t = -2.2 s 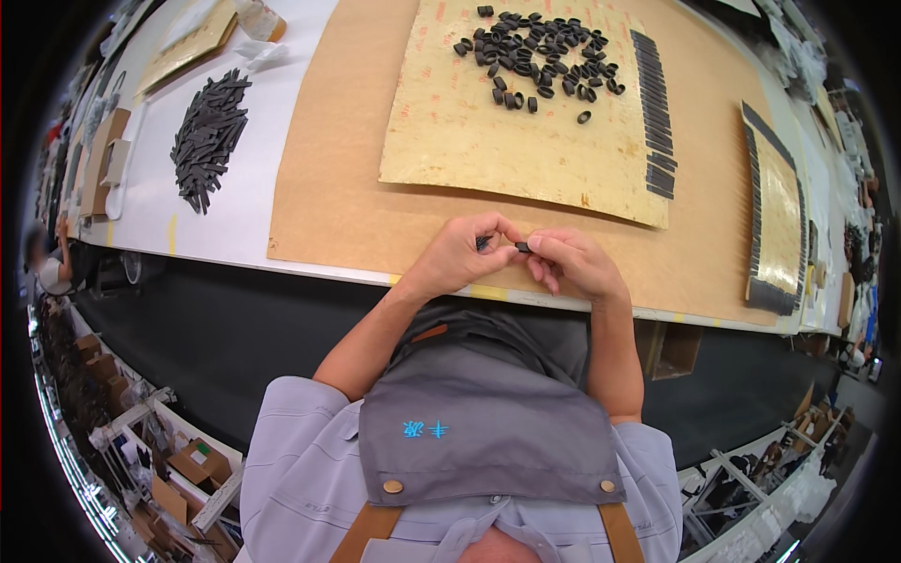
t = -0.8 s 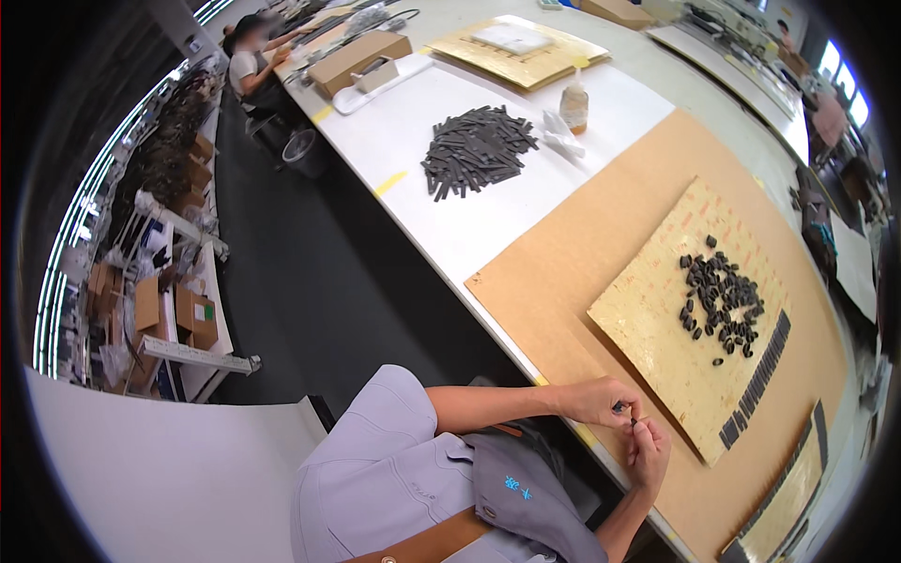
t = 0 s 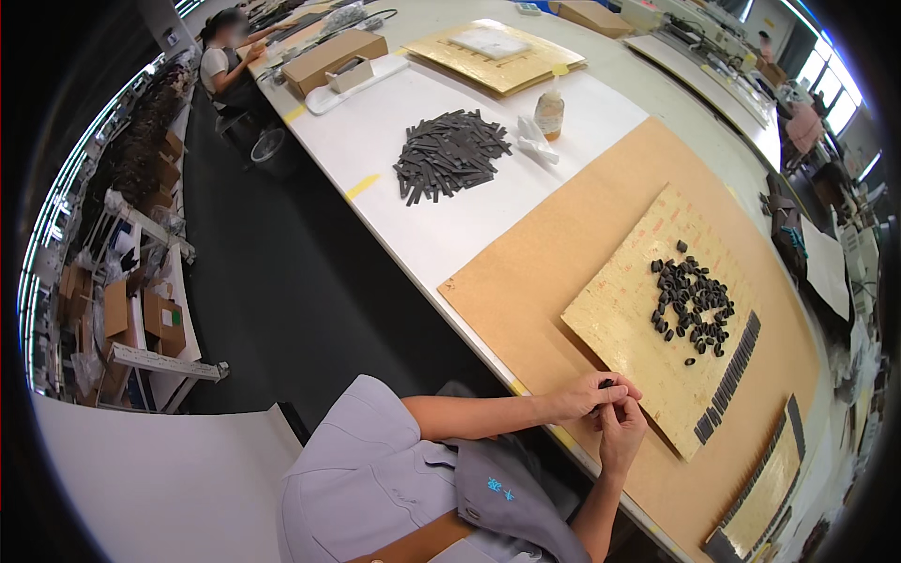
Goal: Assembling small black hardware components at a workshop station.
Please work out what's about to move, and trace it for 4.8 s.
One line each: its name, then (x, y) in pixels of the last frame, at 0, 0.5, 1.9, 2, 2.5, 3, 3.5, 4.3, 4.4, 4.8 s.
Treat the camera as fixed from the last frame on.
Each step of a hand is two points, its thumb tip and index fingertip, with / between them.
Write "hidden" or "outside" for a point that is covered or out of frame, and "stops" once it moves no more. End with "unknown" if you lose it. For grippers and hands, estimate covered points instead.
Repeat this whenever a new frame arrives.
bunch of short black strips: (605, 384) (609, 393) (601, 397) (600, 397) (590, 396) stops
short black band: hidden hidden (624, 414) (622, 415) (603, 421) (602, 421) (607, 424) (602, 419) stops
left hand: (625, 389)/(634, 397) (626, 400)/(638, 403) (619, 412)/(618, 416) (618, 412)/(618, 414) (602, 424)/(594, 416) (601, 419)/(593, 419) stops
right hand: (605, 398)/(604, 403) (611, 402)/(609, 405) (632, 419)/(631, 418) (629, 418)/(628, 416) (607, 427)/(605, 424) (607, 425)/(608, 424) (616, 430)/(614, 425) (610, 423)/(612, 422) stops

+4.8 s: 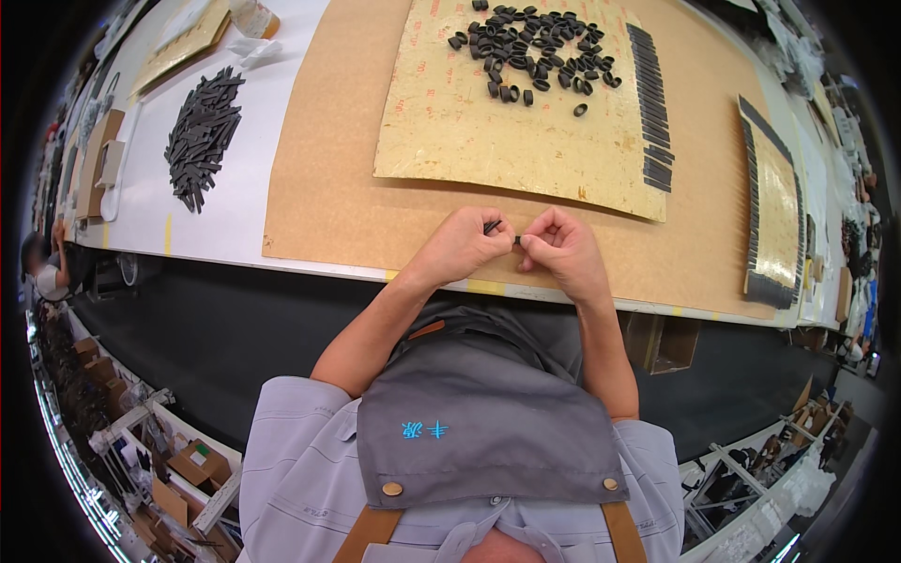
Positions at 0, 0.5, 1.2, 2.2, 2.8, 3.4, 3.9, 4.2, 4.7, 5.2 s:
bunch of short black strips: (490, 227) (486, 231) (463, 230) (473, 216) (474, 225) (491, 226) stops
short black band: hidden hidden hidden (519, 214) (520, 238) (525, 245) (520, 248) (518, 243) stops
left hand: (512, 238)/(504, 246) (508, 246)/(506, 248) (493, 214)/(507, 221) (497, 201)/(510, 206) (514, 238)/(507, 240) (512, 241)/(504, 246) stops
right hand: (525, 238)/(529, 235) (522, 241)/(524, 261) (529, 200)/(531, 215) (539, 219)/(537, 217) (528, 239)/(527, 237) (542, 251)/(533, 238) (534, 248)/(529, 245) (527, 243)/(529, 239) stops

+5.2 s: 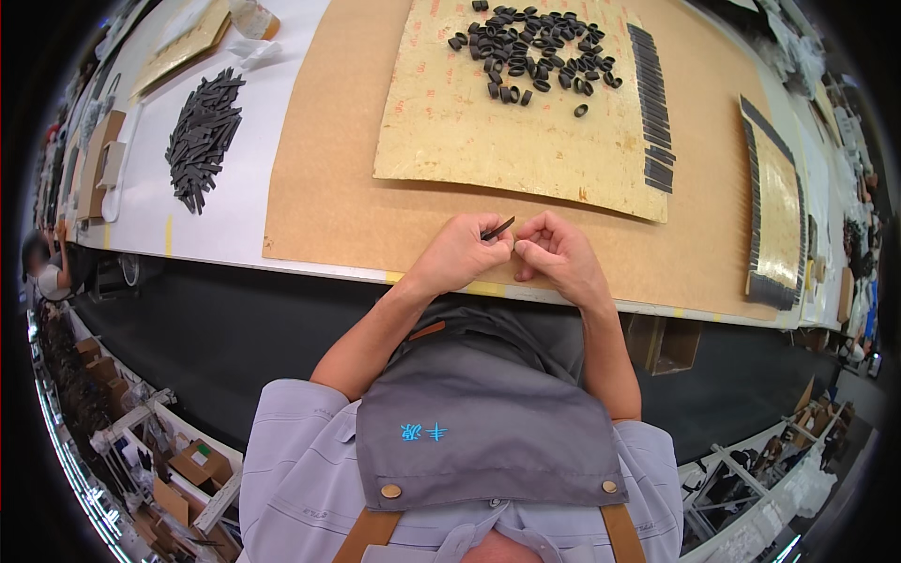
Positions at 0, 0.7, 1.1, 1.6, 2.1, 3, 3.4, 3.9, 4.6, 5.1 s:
bunch of short black strips: (496, 229) (487, 228) (486, 218) (486, 231) (472, 221) (467, 226) (477, 228) (460, 218) (486, 228) (479, 234)
short black band: hidden hidden hidden (520, 214) (523, 226) (506, 230) (520, 229) (506, 223) (524, 240) (513, 244)
left hand: (510, 244)/(502, 249) (514, 248)/(513, 237) (511, 232)/(518, 230) (516, 233)/(516, 243) (501, 213)/(514, 229) (504, 223)/(497, 228) (512, 231)/(509, 230) (493, 224)/(500, 224) (519, 248)/(509, 248) (508, 244)/(502, 251)
right hand: (522, 242)/(525, 246) (526, 239)/(522, 255) (537, 194)/(537, 206) (535, 214)/(535, 218) (545, 217)/(543, 219) (516, 242)/(515, 232) (529, 227)/(526, 226) (525, 226)/(525, 226) (531, 245)/(532, 242) (523, 243)/(524, 242)

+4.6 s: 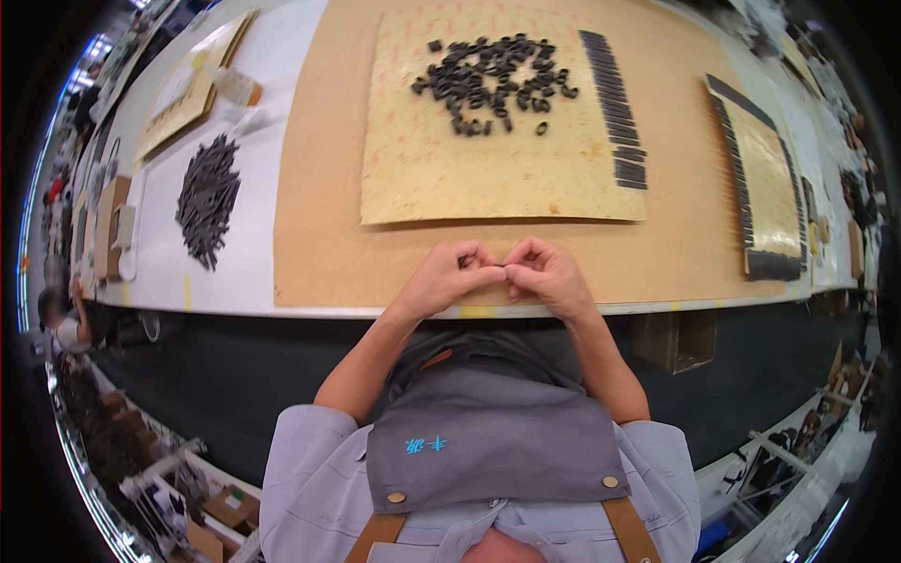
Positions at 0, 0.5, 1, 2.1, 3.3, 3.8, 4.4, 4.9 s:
short black band: (500, 265) (488, 270) (490, 268) (491, 269) (490, 274) hidden hidden (500, 146)
left hand: (497, 273)/(488, 274) (487, 271)/(484, 278) (488, 267)/(485, 275) (487, 265)/(482, 275) (489, 273)/(486, 280) (489, 268)/(487, 268) (468, 248)/(482, 253) (453, 227)/(474, 216)
right hand: (507, 269)/(508, 265) (499, 268)/(502, 266) (503, 267)/(504, 264) (503, 264)/(505, 261) (499, 268)/(503, 272) (498, 265)/(503, 283) (489, 216)/(495, 230) (472, 245)/(474, 231)

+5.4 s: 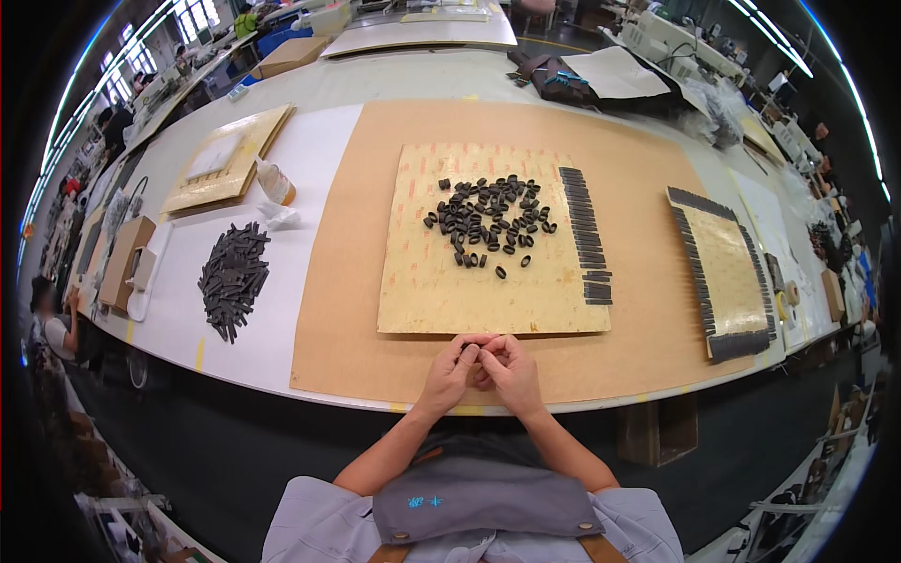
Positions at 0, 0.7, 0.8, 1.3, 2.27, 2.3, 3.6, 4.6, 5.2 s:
bunch of short black strips: (453, 364) (447, 361) (446, 361) (461, 366) (466, 368) (465, 368) (472, 361) (472, 362) (465, 365)
short black band: hidden (480, 355) (483, 355) (491, 362) (490, 373) stops
left hand: (476, 346)/(488, 341) (463, 349)/(477, 359) (465, 348)/(483, 356) (485, 365)/(489, 364) (485, 376)/(482, 378) stops
right hand: (484, 352)/(483, 350) (496, 355)/(497, 353) (497, 356)/(498, 354) (497, 361)/(498, 360) (493, 374)/(496, 373) (493, 374)/(497, 372) (505, 370)/(502, 370) (499, 370)/(502, 367) (492, 374)/(497, 373)

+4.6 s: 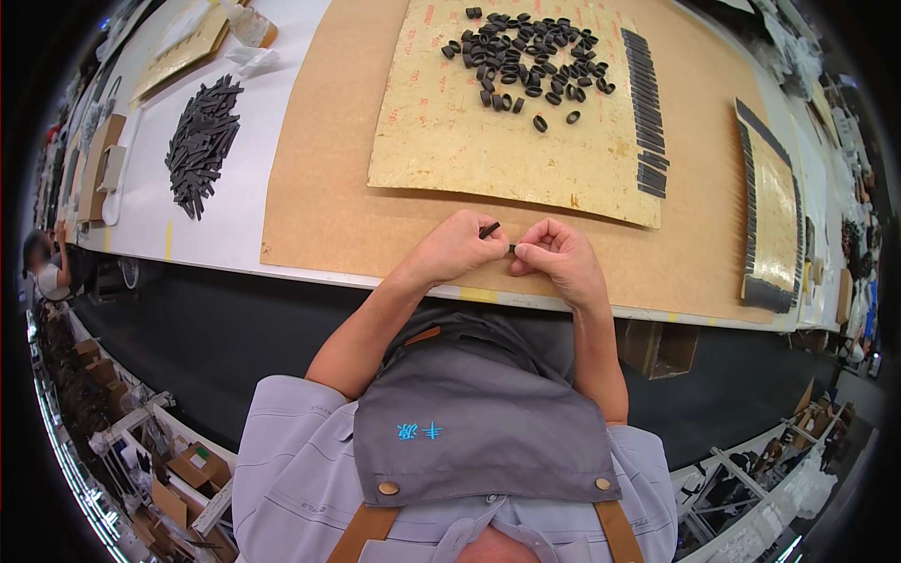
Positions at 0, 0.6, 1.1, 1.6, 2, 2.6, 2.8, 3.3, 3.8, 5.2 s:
bunch of short black strips: (489, 231) (479, 234) (474, 229) (462, 236) (456, 238) (463, 236) (485, 244) (465, 231) (470, 237) hidden
short black band: (512, 249) (509, 251) hidden hidden hidden hidden (567, 107) stops
short black band: hidden hidden hidden hidden hidden hidden hidden (512, 221) hidden (516, 251)
left hand: (503, 246)/(495, 253) (501, 250)/(494, 255) (496, 248)/(496, 244) (491, 253)/(495, 243) (489, 253)/(494, 243) (461, 191)/(493, 184) (482, 194)/(512, 178) (500, 215)/(508, 221) (510, 239)/(496, 244) (502, 248)/(497, 252)
right hand: (522, 247)/(526, 243) (512, 250)/(518, 249) (509, 251)/(512, 265) (505, 249)/(506, 263) (502, 251)/(498, 268) (526, 178)/(537, 173) (492, 223)/(495, 228) (525, 220)/(522, 217) (518, 250)/(514, 241) (535, 255)/(529, 248)

